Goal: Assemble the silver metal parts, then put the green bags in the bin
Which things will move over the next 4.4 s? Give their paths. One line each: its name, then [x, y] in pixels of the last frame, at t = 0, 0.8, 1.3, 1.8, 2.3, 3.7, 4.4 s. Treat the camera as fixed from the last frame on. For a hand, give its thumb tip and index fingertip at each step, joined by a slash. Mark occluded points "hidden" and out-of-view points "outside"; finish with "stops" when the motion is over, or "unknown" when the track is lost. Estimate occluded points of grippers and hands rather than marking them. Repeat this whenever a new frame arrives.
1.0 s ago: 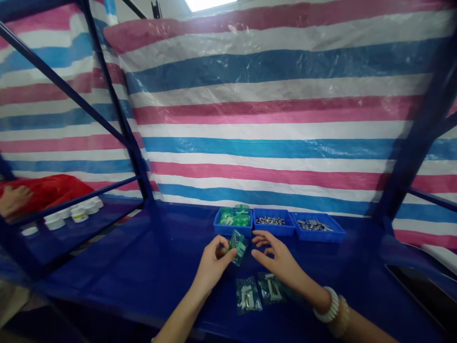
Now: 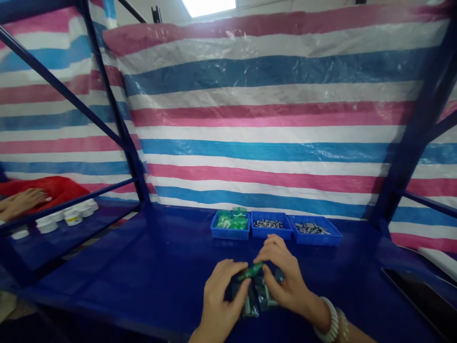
green plastic parts bag: [251, 272] [240, 211] [239, 217] hidden hidden hidden hidden
green plastic parts bag: [250, 304] [250, 304] [250, 304] [250, 304] [261, 262] [225, 217] hidden
left hand: [245, 279]/[249, 270] [244, 204]/[244, 199] [242, 210]/[243, 205] [244, 265]/[243, 249] [262, 269]/[256, 262] [226, 213]/[225, 213] [244, 231]/[252, 225]
right hand: [263, 266]/[256, 268] [246, 209]/[244, 201] [240, 210]/[241, 205] [263, 256]/[256, 256] [259, 271]/[259, 266] [265, 265]/[260, 262] [270, 287]/[265, 270]

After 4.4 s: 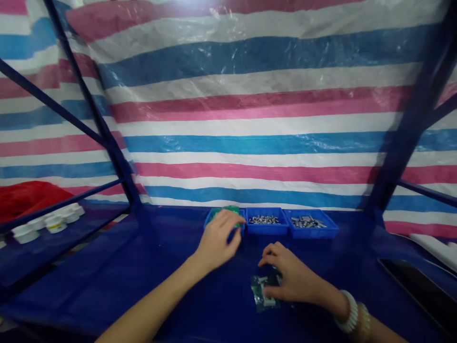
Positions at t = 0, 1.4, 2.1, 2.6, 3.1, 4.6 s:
green plastic parts bag: [264, 293] [261, 260] [235, 208] [218, 204] [210, 203] hidden
left hand: [237, 231]/[245, 224] [250, 261]/[256, 266] [232, 198]/[231, 199] [216, 197]/[215, 195] [208, 203]/[206, 200] [218, 211]/[216, 208]
right hand: [266, 287]/[260, 269] [276, 262]/[269, 271] [273, 238]/[270, 237] [256, 291]/[243, 272] [261, 276]/[248, 269] [263, 273]/[252, 270]

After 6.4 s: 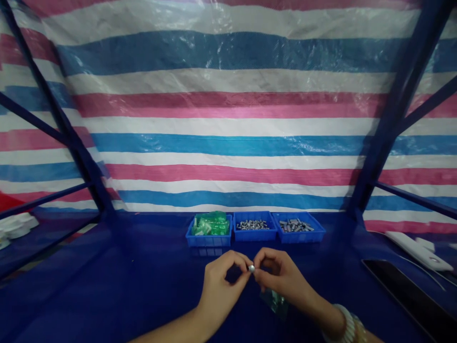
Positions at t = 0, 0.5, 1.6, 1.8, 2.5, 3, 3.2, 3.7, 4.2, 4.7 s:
green plastic parts bag: [275, 301] [275, 301] [275, 301] [275, 301] [271, 295] [256, 265] [256, 260] [247, 286] [184, 218] [195, 224]
small silver metal part: [251, 269] [257, 264] [261, 265] hidden hidden hidden hidden hidden hidden hidden
left hand: [245, 271]/[247, 276] [245, 264]/[249, 260] [257, 256]/[250, 258] [256, 219]/[251, 221] [258, 286]/[260, 274] [254, 264]/[249, 254] [253, 270]/[249, 264] [245, 289]/[247, 284] [190, 218]/[186, 216] [195, 222]/[193, 216]
right hand: [249, 277]/[255, 275] [253, 271]/[253, 264] [259, 265]/[251, 258] [277, 232]/[270, 227] [273, 288]/[264, 277] [256, 268]/[257, 263] [257, 268]/[260, 265] [254, 281]/[251, 284] [258, 262]/[256, 267] [258, 262]/[257, 268]

